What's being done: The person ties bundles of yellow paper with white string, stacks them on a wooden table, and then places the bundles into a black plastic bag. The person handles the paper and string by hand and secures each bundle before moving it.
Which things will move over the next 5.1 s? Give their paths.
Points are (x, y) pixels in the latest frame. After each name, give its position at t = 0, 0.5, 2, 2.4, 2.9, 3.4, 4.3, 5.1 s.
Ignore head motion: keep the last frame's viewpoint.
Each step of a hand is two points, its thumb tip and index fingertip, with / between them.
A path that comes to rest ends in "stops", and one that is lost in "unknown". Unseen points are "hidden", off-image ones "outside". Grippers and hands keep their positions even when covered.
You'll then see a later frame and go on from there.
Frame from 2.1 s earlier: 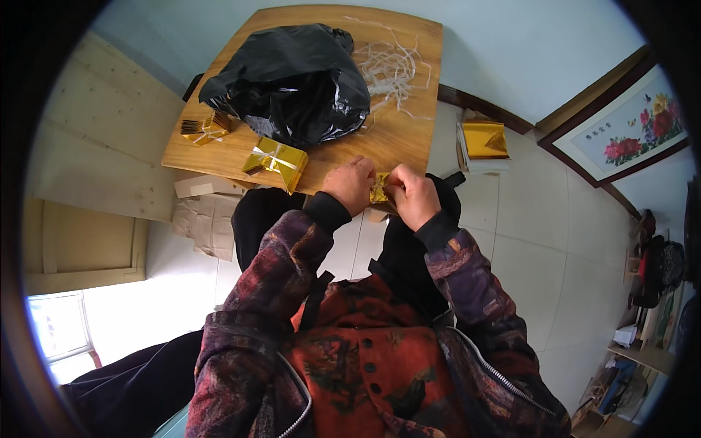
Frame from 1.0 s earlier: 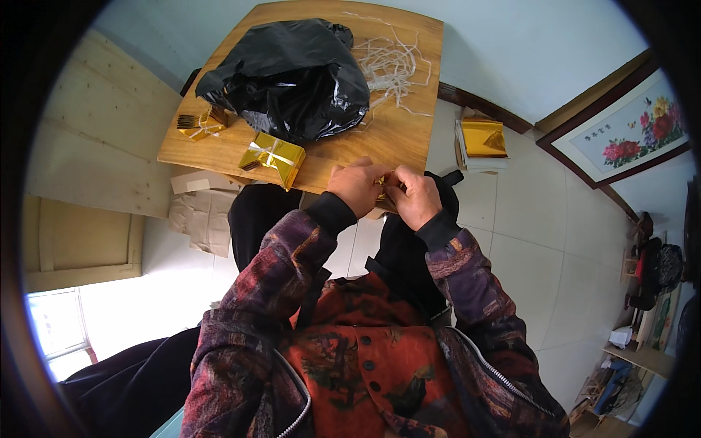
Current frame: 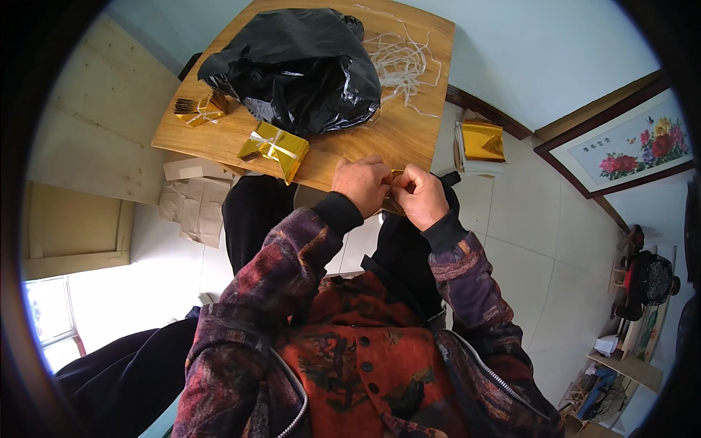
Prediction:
tied bundle of gold paper: (392, 189) (391, 190) (385, 192) (388, 191) (389, 191) (387, 188) (380, 191) (376, 184)
left hand: (384, 188)/(383, 184) (385, 186)/(384, 183) (388, 184)/(391, 179) (386, 181)/(389, 178) (384, 182)/(386, 178) (374, 172)/(379, 165) (357, 197)/(372, 180) (360, 225)/(379, 199)
right hand: (393, 188)/(400, 188) (397, 188)/(404, 187) (401, 188)/(401, 189) (404, 189)/(407, 190) (407, 190)/(410, 189) (410, 184)/(414, 179) (392, 216)/(402, 164) (392, 211)/(403, 164)

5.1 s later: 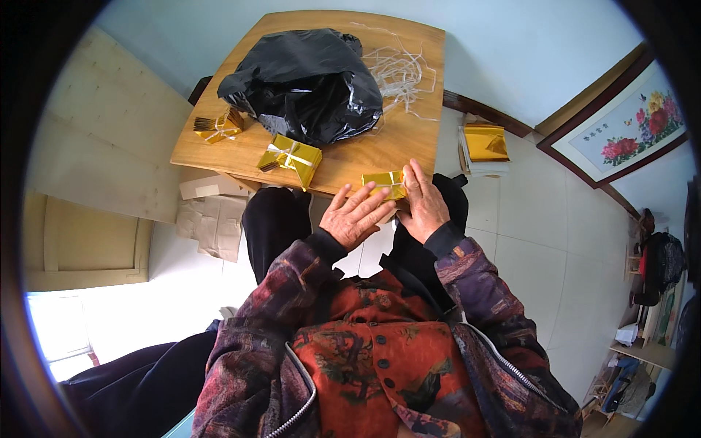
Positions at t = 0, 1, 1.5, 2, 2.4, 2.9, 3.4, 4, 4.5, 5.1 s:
tied bundle of gold paper: (386, 185) (395, 169) (383, 165) (392, 167) stops
tied bundle of gold paper: (290, 160) (290, 160) (290, 160) (290, 160) (290, 160) (291, 174) (280, 165) (287, 161) (281, 160) (281, 160)
left hand: (374, 226)/(389, 200) (372, 181)/(374, 157) (365, 182)/(356, 155) (371, 184)/(365, 154) (283, 183)/(277, 146) (286, 187)/(279, 160) (279, 183)/(275, 157) (283, 173)/(280, 157) (294, 205)/(289, 194) (381, 188)/(365, 140)
right hand: (403, 212)/(408, 166) (412, 183)/(413, 157) (399, 177)/(407, 160) (403, 180)/(410, 164) (419, 186)/(429, 175) (328, 190)/(309, 160) (296, 177)/(300, 158) (306, 174)/(310, 156) (378, 214)/(385, 213) (403, 178)/(411, 154)

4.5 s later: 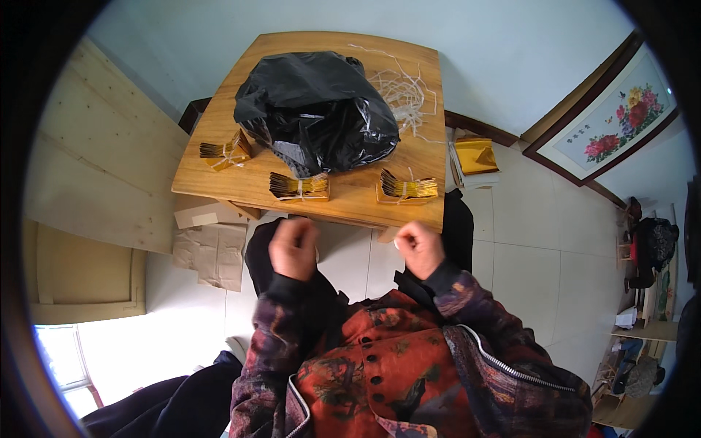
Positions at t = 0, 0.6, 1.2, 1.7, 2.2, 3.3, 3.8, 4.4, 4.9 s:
tied bundle of gold paper: (406, 188) (407, 186) (399, 190) (365, 216) (337, 242) (274, 272) (287, 273) (327, 260) (402, 194)
left hand: (313, 233)/(307, 222) (396, 211)/(377, 165) (365, 221)/(352, 185) (358, 265)/(364, 253) (363, 276)/(330, 234) (270, 280)/(280, 255) (283, 277)/(300, 258) (320, 277)/(306, 244) (377, 208)/(370, 181)
right hand: (396, 236)/(403, 235) (415, 200)/(420, 176) (412, 202)/(415, 181) (397, 212)/(377, 223) (371, 245)/(352, 233) (301, 280)/(294, 251) (304, 270)/(305, 261) (348, 265)/(342, 245) (408, 206)/(412, 191)

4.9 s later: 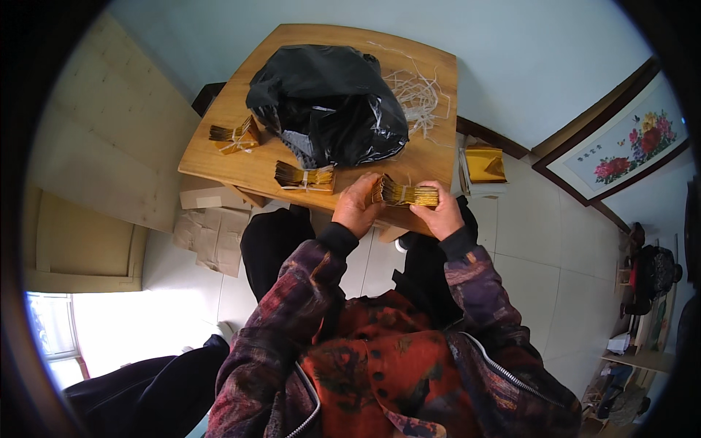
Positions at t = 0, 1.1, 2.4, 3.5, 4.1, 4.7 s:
tied bundle of gold paper: (406, 194) (336, 238) (384, 193) (429, 191) (375, 135) (375, 135)
tied bundle of gold paper: (235, 136) (235, 136) (235, 136) (241, 139) (261, 241) (356, 242)
left hand: (380, 206)/(375, 178) (271, 254)/(311, 242) (291, 219)/(267, 192) (242, 150)/(227, 134) (270, 252)/(251, 232) (350, 256)/(348, 234)
right hand: (411, 207)/(417, 192) (352, 242)/(342, 247) (400, 206)/(389, 191) (441, 212)/(455, 180) (339, 258)/(335, 204) (388, 237)/(389, 213)

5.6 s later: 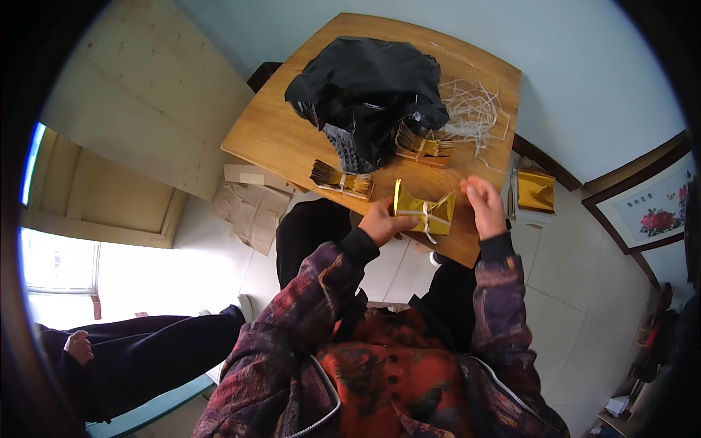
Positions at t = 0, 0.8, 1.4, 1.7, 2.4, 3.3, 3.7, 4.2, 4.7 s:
tied bundle of gold paper: (423, 209) (443, 213) (442, 216) (437, 216) (444, 217) stops
left hand: (417, 223)/(411, 210) (422, 213)/(427, 208) (429, 212)/(433, 206) (429, 211)/(434, 204) (433, 213)/(440, 207) stops
right hand: (460, 188)/(464, 173) (449, 218)/(455, 216) (450, 209)/(453, 211) (444, 212)/(450, 209) (453, 213)/(457, 213) (448, 223)/(453, 224) (448, 223)/(453, 226) (463, 209)/(462, 213) (458, 203)/(459, 198)

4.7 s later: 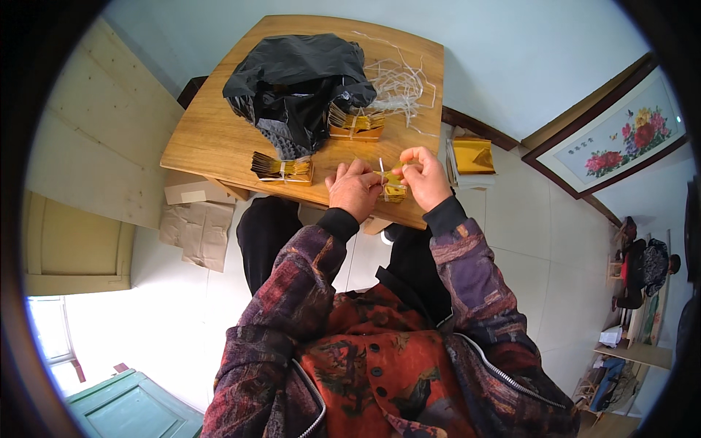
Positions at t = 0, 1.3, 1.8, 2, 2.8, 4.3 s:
left hand: (378, 191)/(380, 183) (378, 184)/(377, 179) (374, 175)/(374, 174) (375, 178)/(374, 175) stops
right hand: (399, 170)/(398, 166) (389, 195)/(393, 194) (389, 195)/(392, 193) (389, 196)/(390, 191) (382, 219)/(383, 218) (390, 215)/(392, 214)

